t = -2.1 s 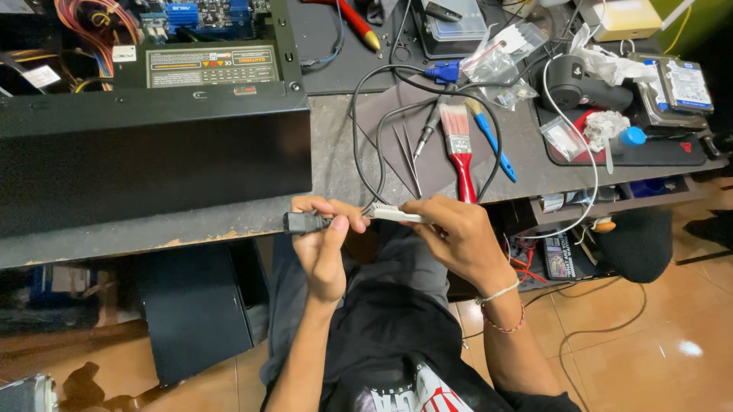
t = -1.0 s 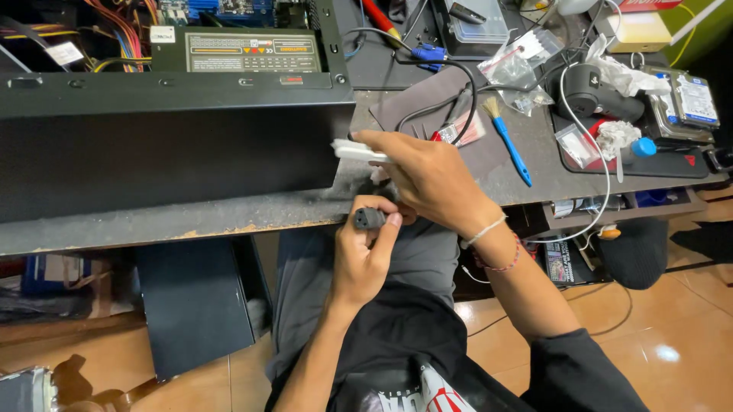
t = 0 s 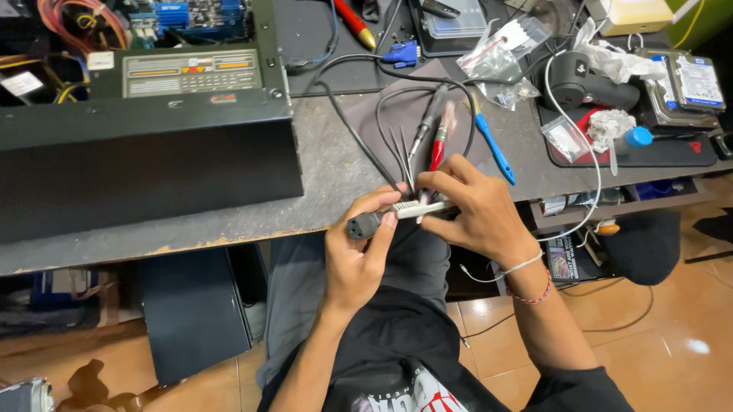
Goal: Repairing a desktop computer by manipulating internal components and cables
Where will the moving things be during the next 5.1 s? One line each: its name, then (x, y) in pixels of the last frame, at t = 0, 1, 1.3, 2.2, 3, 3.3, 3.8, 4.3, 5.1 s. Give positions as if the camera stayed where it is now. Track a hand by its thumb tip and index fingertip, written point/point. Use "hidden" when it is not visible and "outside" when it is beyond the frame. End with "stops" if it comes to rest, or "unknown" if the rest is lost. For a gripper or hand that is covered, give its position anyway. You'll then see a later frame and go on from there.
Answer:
black power cable with plug: (363, 225) (429, 214) (427, 213) (399, 198) (431, 154) (420, 157) (427, 157) (432, 162) (462, 209)
white toothbrush: (431, 207) (512, 189) (508, 185) (432, 211) (504, 166) (484, 177) (467, 186) (491, 161) (528, 192)
red paintbrush with white handle tip: (440, 149) (522, 120) (517, 120) stops
left hand: (394, 213)/(397, 197) (454, 204)/(447, 167) (455, 201)/(447, 164) (437, 224)/(431, 223) (463, 175)/(468, 195) (434, 185)/(458, 182) (433, 187)/(461, 173) (435, 195)/(460, 198) (458, 201)/(477, 182)
right hand: (422, 212)/(419, 184) (512, 179)/(497, 143) (486, 188)/(486, 155) (409, 184)/(386, 180) (509, 176)/(485, 184) (482, 188)/(478, 166) (467, 197)/(468, 184) (488, 167)/(488, 160) (525, 199)/(520, 184)

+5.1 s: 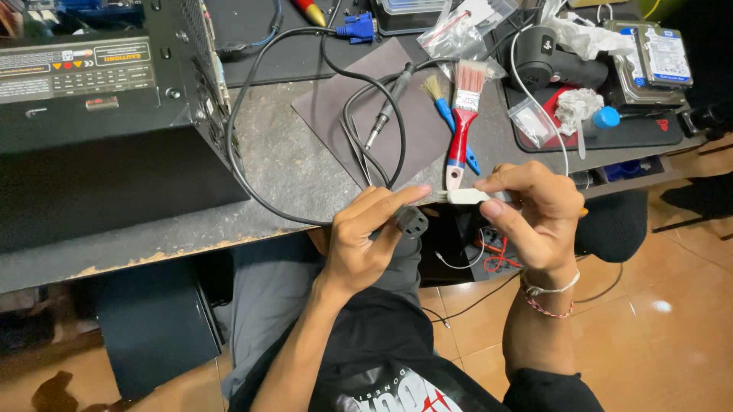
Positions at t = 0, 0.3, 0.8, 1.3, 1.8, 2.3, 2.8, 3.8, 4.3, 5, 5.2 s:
black power cable with plug: (411, 221) (414, 222) (404, 211) (476, 167) (624, 94) outside outside outside stops
white toothbrush: (483, 197) (469, 210) (455, 242) (504, 187) (646, 104) outside outside outside stops
grey soldering iron: (389, 103) (389, 103) (389, 103) (389, 103) (389, 103) (425, 87) hidden hidden hidden (382, 99) (382, 99)
left hand: (409, 209)/(428, 188) (410, 207)/(426, 188) (407, 201)/(425, 179) (493, 172)/(501, 128) (389, 163)/(386, 129) (447, 133)/(419, 118) (464, 89)/(445, 76) (456, 80)/(456, 106) unknown
right hand: (481, 204)/(477, 186) (472, 217)/(465, 206) (463, 241)/(458, 239) (474, 173)/(471, 166) (596, 76)/(578, 83) (599, 10)/outside outside (433, 76)/(429, 51) (170, 44)/(134, 1) outside outside

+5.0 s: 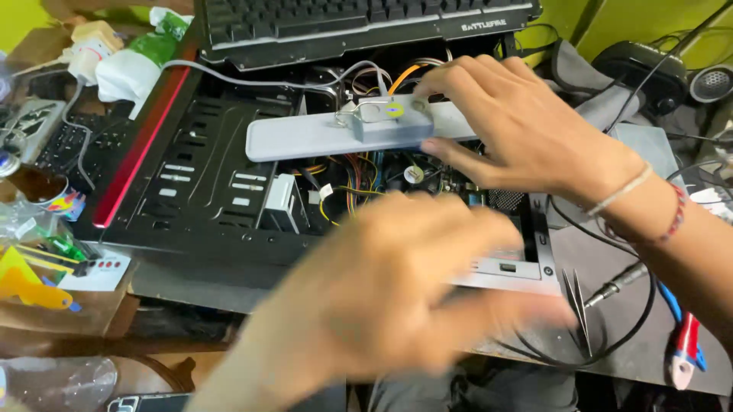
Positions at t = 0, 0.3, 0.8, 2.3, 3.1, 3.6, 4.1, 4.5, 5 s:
grey LED light bar: (384, 126) (382, 132) (383, 140) (391, 146) (370, 116) (361, 86) (360, 111) (362, 140) (369, 128)
left hand: (501, 272)/(478, 265) (375, 168)/(359, 105) (380, 158)/(366, 118) (385, 152)/(376, 109) (379, 121)/(365, 54) (372, 101)/(342, 13) (366, 123)/(348, 42) (359, 149)/(353, 81) (368, 137)/(361, 75)
right hand: (427, 147)/(422, 101) (407, 161)/(414, 123) (416, 154)/(393, 112) (419, 151)/(397, 111) (450, 120)/(439, 56) (452, 92)/(458, 4) (471, 110)/(462, 50) (472, 132)/(458, 78) (486, 122)/(473, 68)

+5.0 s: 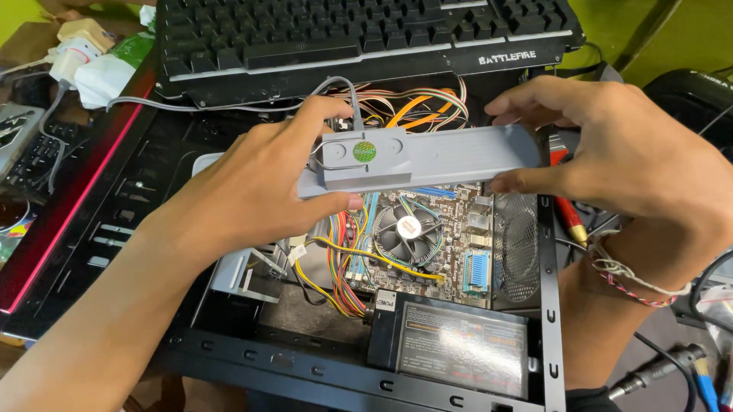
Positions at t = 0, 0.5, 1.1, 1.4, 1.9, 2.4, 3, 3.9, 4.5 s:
grey LED light bar: (369, 160) (374, 166) (385, 166) (378, 168) (347, 173) (328, 154) (324, 161) (330, 131) (287, 121)
left hand: (349, 206)/(348, 125) (357, 212)/(355, 131) (370, 216)/(361, 128) (372, 210)/(358, 124) (342, 212)/(348, 123) (337, 196)/(324, 113) (338, 203)/(296, 123) (313, 175)/(255, 125) (240, 169)/(190, 109)
right hand: (501, 194)/(492, 120) (489, 179)/(496, 114) (480, 149)/(499, 144) (471, 159)/(476, 130) (446, 217)/(430, 139) (440, 194)/(428, 123) (433, 214)/(434, 166) (442, 162)/(466, 74) (458, 163)/(437, 173)

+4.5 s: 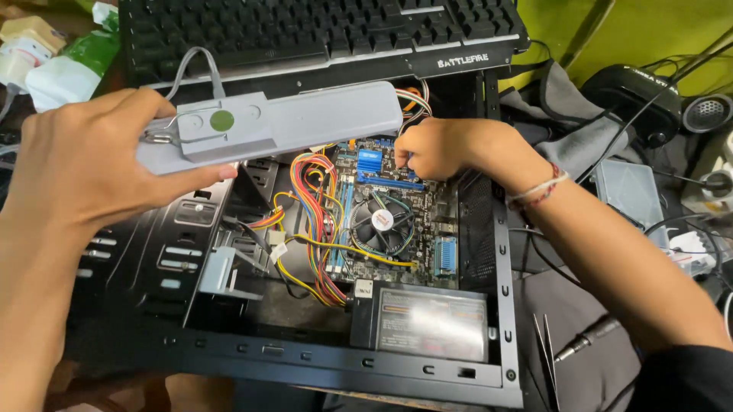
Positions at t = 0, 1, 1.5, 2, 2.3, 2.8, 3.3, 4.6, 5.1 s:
grey LED light bar: (258, 128) (276, 167) (275, 165) (268, 145) (269, 150) (273, 155) (275, 153) (268, 145) (270, 150)
left hand: (214, 177)/(159, 120) (228, 205)/(185, 154) (229, 204)/(182, 155) (220, 190)/(170, 140) (215, 196)/(171, 141) (224, 201)/(171, 143) (221, 196)/(173, 144) (210, 190)/(165, 140) (211, 195)/(161, 146)
right hand: (422, 161)/(404, 170) (391, 142)/(398, 154) (391, 149)/(399, 160) (391, 140)/(390, 145) (385, 141)/(384, 144) (399, 155)/(397, 157) (382, 146)/(379, 148) (356, 140)/(361, 138) (364, 156)/(370, 156)

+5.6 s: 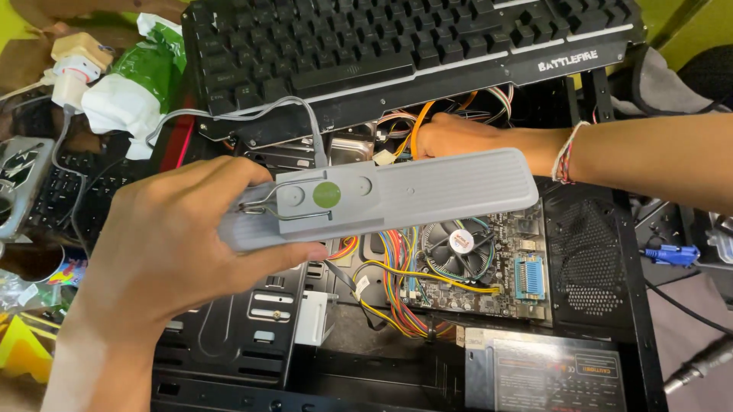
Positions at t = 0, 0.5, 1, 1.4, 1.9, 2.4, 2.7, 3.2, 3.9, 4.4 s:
grey LED light bar: (376, 198) (364, 186) (363, 183) (379, 195) (361, 168) (357, 168) (359, 168) (357, 171) (358, 165) (360, 162)
left hand: (315, 249)/(256, 197) (307, 241)/(247, 193) (303, 241)/(251, 187) (321, 249)/(261, 193) (303, 229)/(253, 173) (299, 228)/(251, 174) (301, 229)/(254, 179) (299, 230)/(253, 179) (299, 223)/(252, 172) (304, 221)/(253, 173)
right hand: (435, 173)/(448, 152) (429, 188)/(435, 179) (415, 196)/(438, 184) (433, 185)/(411, 187) (443, 140)/(433, 144) (454, 135)/(445, 130) (438, 158)/(429, 144) (444, 178)/(430, 154) (439, 154)/(428, 155) (438, 151)/(426, 153)

